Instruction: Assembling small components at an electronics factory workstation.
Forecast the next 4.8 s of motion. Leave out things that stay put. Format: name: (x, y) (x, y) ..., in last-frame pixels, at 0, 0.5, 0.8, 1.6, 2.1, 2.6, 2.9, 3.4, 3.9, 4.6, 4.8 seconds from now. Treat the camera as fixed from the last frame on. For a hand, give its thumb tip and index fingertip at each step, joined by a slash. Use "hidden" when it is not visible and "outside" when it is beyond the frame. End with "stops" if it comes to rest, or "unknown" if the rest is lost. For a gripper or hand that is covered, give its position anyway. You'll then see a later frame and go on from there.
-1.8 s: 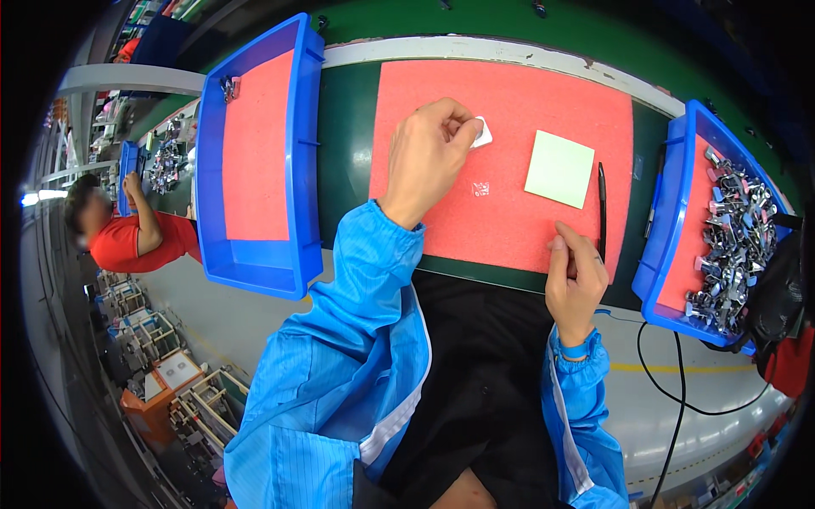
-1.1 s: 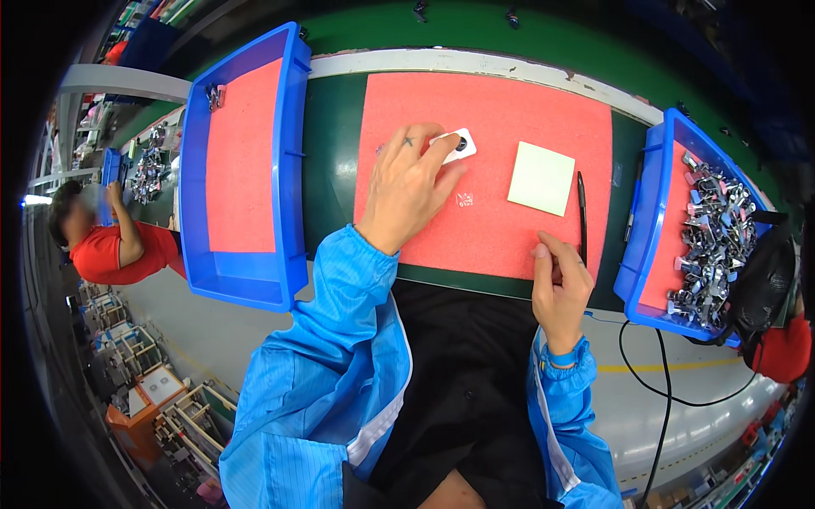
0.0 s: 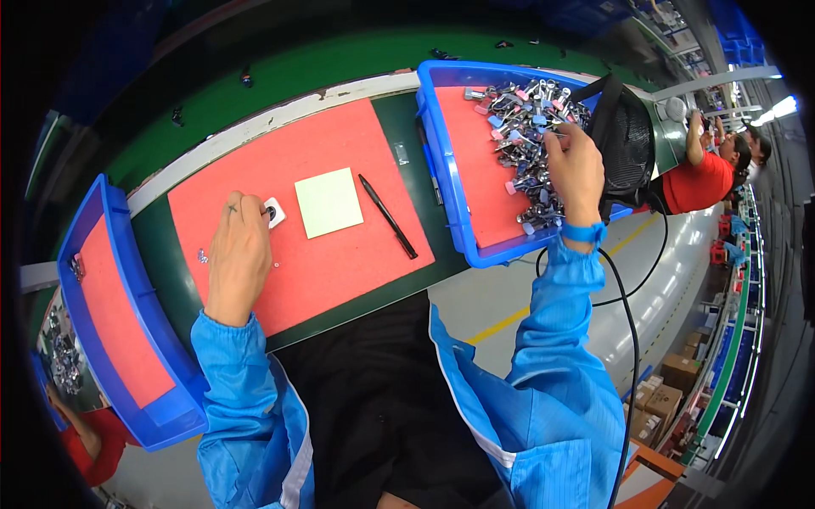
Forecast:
dark blue earbud: (270, 213) (266, 209) (277, 213) (270, 244) (229, 242) (224, 258) (252, 245) (269, 247) (268, 246) (324, 264) (318, 276)
metal clip with blue tips: hidden hidden hidden (283, 298) (312, 274) (294, 243) (298, 242) (293, 253) (290, 254) (337, 272) (329, 280)
left hand: (261, 220)/(257, 213) (256, 217)/(252, 214) (269, 223)/(264, 215) (253, 255)/(244, 237) (248, 251)/(233, 234) (243, 267)/(215, 250) (260, 259)/(238, 240) (252, 263)/(235, 245) (253, 263)/(244, 245) (292, 281)/(292, 270) (301, 289)/(301, 275)
right hand: (548, 137)/(561, 134) (532, 104)/(535, 105) (536, 107)/(545, 104) (302, 290)/(299, 289) (331, 287)/(331, 275) (333, 250)/(338, 242) (336, 250)/(336, 239) (325, 263)/(330, 253) (322, 267)/(326, 251) (327, 291)/(337, 262) (323, 293)/(327, 262)

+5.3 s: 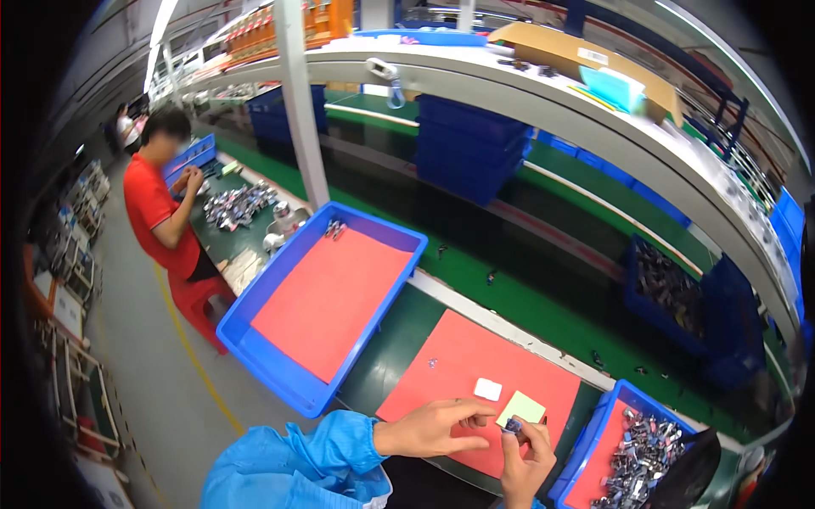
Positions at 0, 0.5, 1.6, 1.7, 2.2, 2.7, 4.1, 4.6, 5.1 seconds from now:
dark blue earbud: (512, 425) (419, 382) (349, 221) (352, 222) (369, 242) stops
metal clip with blue tips: (517, 433) (417, 387) (342, 224) (345, 225) (356, 243) stops
dark blue earbud: (490, 275) (490, 275) (490, 275) (490, 275) (490, 275) hidden (489, 425) (486, 411) (493, 418)
left hand: (485, 443)/(496, 419) (420, 395)/(425, 367) (348, 228)/(331, 222) (352, 228)/(335, 223) (447, 256)/(440, 241) (466, 251)/(458, 241) (491, 433)/(498, 422) (477, 411)/(490, 397) (473, 412)/(491, 400)
right hand: (501, 436)/(505, 429) (481, 442)/(486, 423) (462, 428)/(493, 428) (474, 444)/(517, 441) outside/(580, 490) outside (489, 439)/(484, 437) (494, 429)/(503, 413) (487, 423)/(498, 410)

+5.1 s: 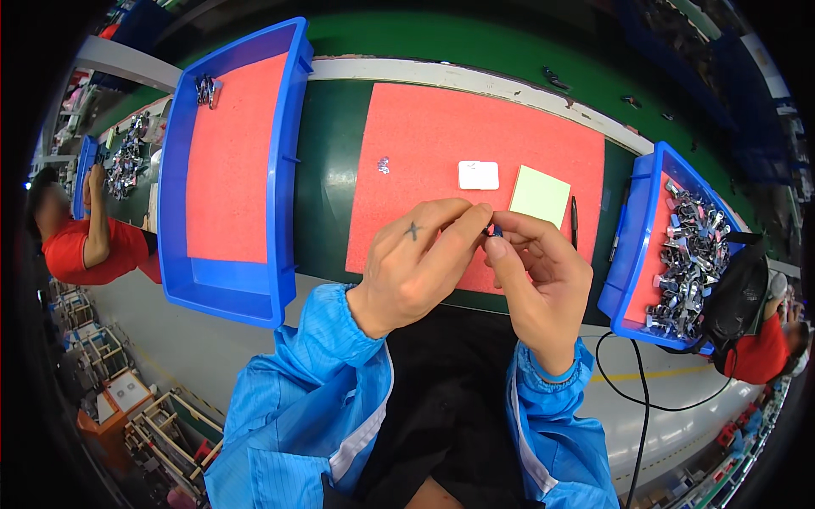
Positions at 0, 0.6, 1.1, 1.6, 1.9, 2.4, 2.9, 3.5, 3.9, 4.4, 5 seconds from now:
dark blue earbud: (494, 230) (491, 239) (494, 248) (495, 253) (460, 217) (473, 172) (447, 164) (455, 187) (498, 191) (480, 180) (458, 167)
metal clip with blue tips: hidden hidden hidden hidden hidden hidden hidden hidden hidden (596, 250) (516, 262)
left hand: (461, 229)/(480, 207) (472, 251)/(484, 224) (474, 255)/(487, 238) (472, 258)/(486, 242) (453, 229)/(462, 211) (469, 183)/(483, 175) (464, 174)/(465, 170) (474, 172)/(474, 166) (490, 199)/(492, 185) (496, 196)/(503, 180) (484, 179)/(494, 176)
right hand: (487, 246)/(497, 217) (495, 252)/(498, 224) (507, 257)/(494, 238) (502, 261)/(489, 242) (494, 253)/(484, 231) (535, 288)/(522, 272) (650, 266)/(654, 248) (693, 232)/(703, 228) (706, 213)/(714, 218) (613, 266)/(616, 263) (516, 272)/(524, 258)

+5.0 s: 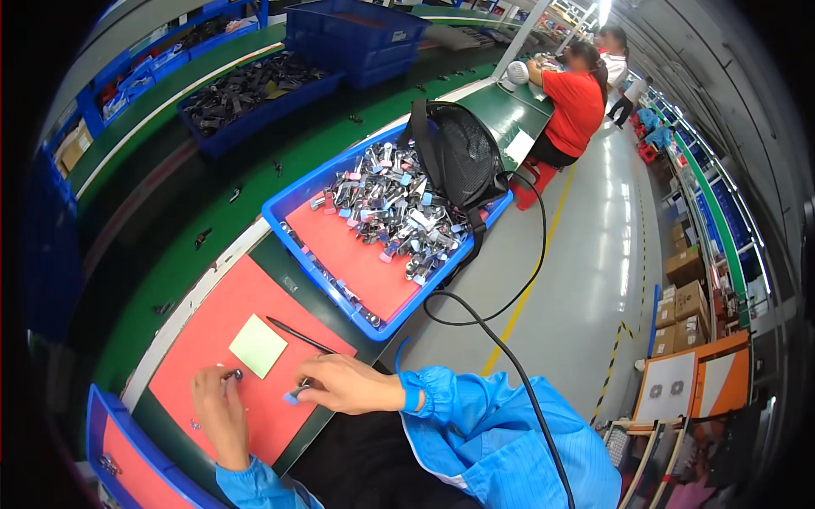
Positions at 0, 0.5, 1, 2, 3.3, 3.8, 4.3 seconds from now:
dark blue earbud: (234, 374) (231, 378) (206, 384) (222, 402) (222, 400) (257, 410) (227, 382)
metal clip with blue tips: (298, 392) (270, 414) (271, 373) (248, 386) (249, 383) (269, 405) (240, 390)
left hand: (230, 379)/(231, 372) (225, 389)/(227, 378) (226, 386)/(216, 374) (246, 410)/(239, 401) (249, 400)/(238, 386) (280, 411)/(267, 403) (236, 421)/(210, 407)
right hand: (304, 396)/(300, 382) (272, 415)/(273, 414) (299, 379)/(300, 368) (286, 377)/(276, 366) (286, 377)/(267, 363) (299, 395)/(275, 383) (249, 348)/(244, 385)

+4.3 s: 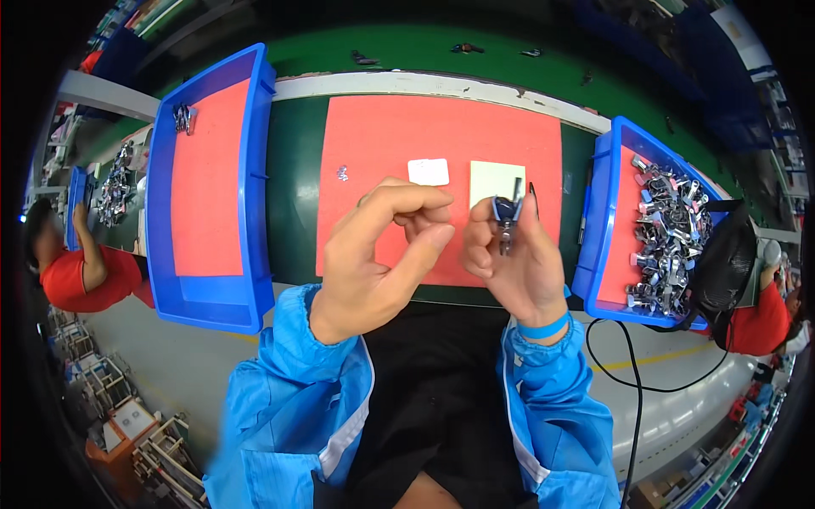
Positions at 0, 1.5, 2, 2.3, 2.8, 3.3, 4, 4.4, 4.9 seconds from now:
dark blue earbud: (507, 206) (182, 115) (182, 113) stops
metal clip with blue tips: (506, 227) (184, 122) stops
dark blue earbud: (364, 59) (364, 59) (364, 59) (364, 59) (364, 59) (404, 79) (472, 234) (456, 225) (459, 228)
left hand: (449, 237)/(446, 198) (201, 121)/(191, 129) (197, 129)/(193, 132) (202, 126)/(199, 129) (295, 67)/(295, 61) (389, 83)/(389, 81) (452, 248)/(452, 229) (444, 240)/(446, 219) (446, 243)/(447, 227)
right hand: (529, 197)/(476, 211) (448, 248)/(444, 239) (448, 249)/(443, 241) (447, 249)/(443, 241) (443, 249)/(440, 240) (449, 250)/(449, 229) (465, 242)/(465, 217) (467, 231)/(455, 219) (462, 234)/(451, 225)

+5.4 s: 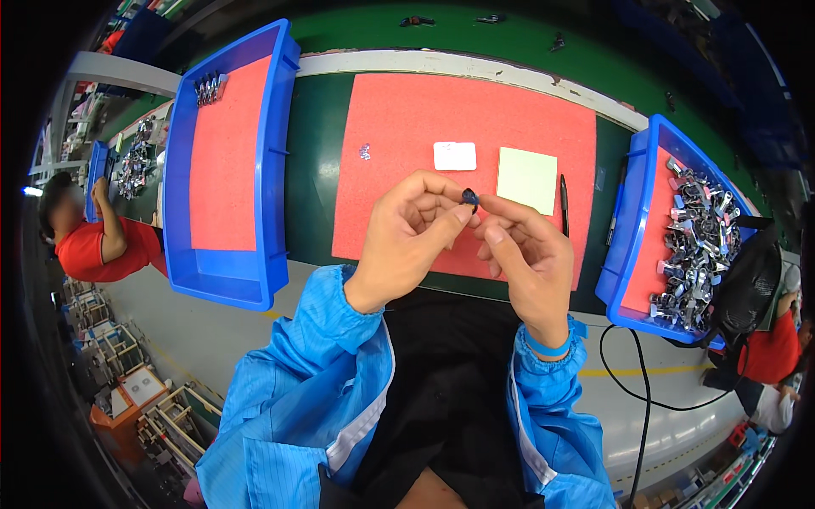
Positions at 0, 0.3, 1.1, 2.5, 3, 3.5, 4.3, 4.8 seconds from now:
dark blue earbud: (470, 200) (475, 200) (485, 212) (495, 215) (497, 215) (492, 220) (467, 168) (465, 156)
left hand: (466, 213)/(463, 197) (470, 218)/(468, 199) (471, 222)/(470, 204) (466, 214)/(477, 202) (473, 228)/(483, 214) (472, 228)/(479, 211) (459, 180)/(463, 165) (446, 164)/(452, 158)
right hand: (491, 227)/(483, 201) (482, 214)/(476, 193) (494, 215)/(475, 197) (487, 226)/(491, 200) (499, 226)/(497, 200) (503, 231)/(494, 201) (528, 231)/(516, 210) (657, 265)/(650, 241)

